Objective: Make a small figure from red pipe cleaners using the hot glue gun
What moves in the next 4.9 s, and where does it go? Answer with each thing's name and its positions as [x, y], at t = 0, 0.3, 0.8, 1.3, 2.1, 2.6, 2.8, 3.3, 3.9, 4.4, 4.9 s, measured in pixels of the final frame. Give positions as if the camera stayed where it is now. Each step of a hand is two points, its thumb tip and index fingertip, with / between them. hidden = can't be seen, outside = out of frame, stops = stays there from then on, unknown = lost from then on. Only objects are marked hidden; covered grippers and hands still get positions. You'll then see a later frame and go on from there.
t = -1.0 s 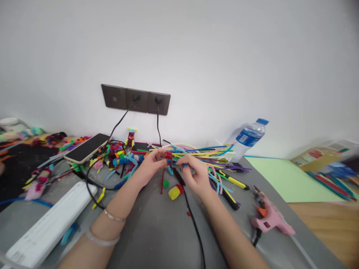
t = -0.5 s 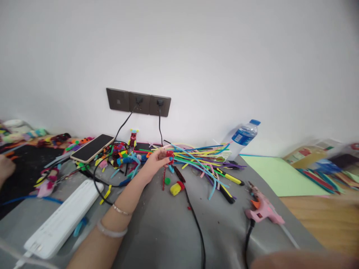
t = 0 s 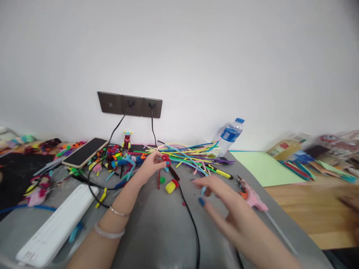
red pipe cleaner figure: [165, 158] [169, 162] [165, 156] [165, 155] [159, 154] [155, 149] stops
pink hot glue gun: [252, 197] [252, 197] [275, 194] [242, 174] [196, 145] [188, 153] [188, 153] [186, 155] [186, 154] [187, 154] [185, 157]
left hand: [169, 163]/[163, 159] [170, 167]/[167, 160] [167, 158]/[166, 153] [169, 160]/[168, 155] [162, 158]/[158, 153] [155, 153]/[156, 147] stops
right hand: [211, 202]/[198, 192] [237, 203]/[234, 202] [261, 209]/[260, 210] unknown

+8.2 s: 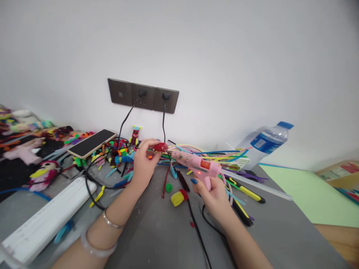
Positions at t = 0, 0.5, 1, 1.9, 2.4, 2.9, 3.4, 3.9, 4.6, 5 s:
red pipe cleaner figure: [161, 147] [161, 147] [160, 147] [170, 150] [174, 154] [172, 151] [171, 151] [171, 151] [173, 157] [174, 159]
pink hot glue gun: [200, 164] [199, 163] [199, 163] [292, 169] [319, 244] [289, 226] stops
small green pipe cleaner coil: [169, 188] [169, 188] [169, 188] [169, 188] [169, 188] [169, 188] [172, 178] [175, 170] [186, 158] [183, 161]
left hand: [159, 151]/[161, 144] [159, 151]/[161, 144] [159, 151]/[161, 144] [169, 156]/[168, 149] [172, 159]/[171, 152] [171, 158]/[169, 151] [170, 157]/[170, 150] [171, 158]/[169, 151] [172, 162]/[173, 155] [171, 163]/[174, 156]

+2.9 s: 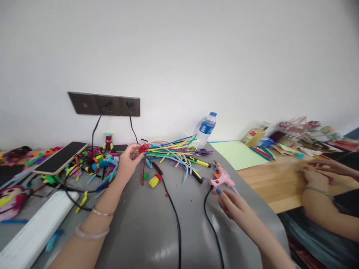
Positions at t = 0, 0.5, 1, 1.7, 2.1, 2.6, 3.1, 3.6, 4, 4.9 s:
small green pipe cleaner coil: [146, 176] [148, 169] [149, 163] [154, 151] [153, 154] [153, 154] [150, 149] stops
right hand: [214, 193]/[212, 197] [145, 180]/[144, 178] [151, 166]/[150, 163] [156, 149]/[157, 149] [154, 151]/[155, 153] [155, 150]/[154, 150] [153, 152]/[153, 149] stops

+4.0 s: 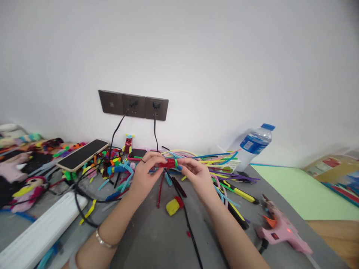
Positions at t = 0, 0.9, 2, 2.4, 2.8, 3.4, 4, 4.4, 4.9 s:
red pipe cleaner figure: [169, 164] [169, 164] [170, 164] [169, 163] [157, 157] stops
small green pipe cleaner coil: [176, 163] [176, 164] [177, 164] [176, 163] [163, 156] [164, 157] stops
left hand: [160, 165]/[166, 164] [161, 165]/[167, 164] [161, 165]/[167, 163] [161, 165]/[167, 163] [159, 163]/[157, 156] stops
right hand: [178, 166]/[177, 162] [176, 167]/[176, 163] [179, 164]/[177, 164] [179, 164]/[178, 163] [184, 164]/[179, 157] [170, 176]/[168, 155] [178, 173]/[168, 159] [174, 178]/[168, 159] [175, 180]/[170, 160]

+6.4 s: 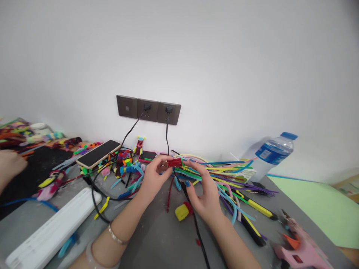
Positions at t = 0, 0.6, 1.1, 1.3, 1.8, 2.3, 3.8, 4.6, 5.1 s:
right hand: [189, 181]/[188, 163] [190, 180]/[189, 163] [187, 183]/[187, 162] [190, 182]/[190, 161] [187, 183]/[187, 162] [188, 181]/[187, 162] [186, 180]/[179, 166] [187, 178]/[180, 164] [189, 177]/[182, 165]

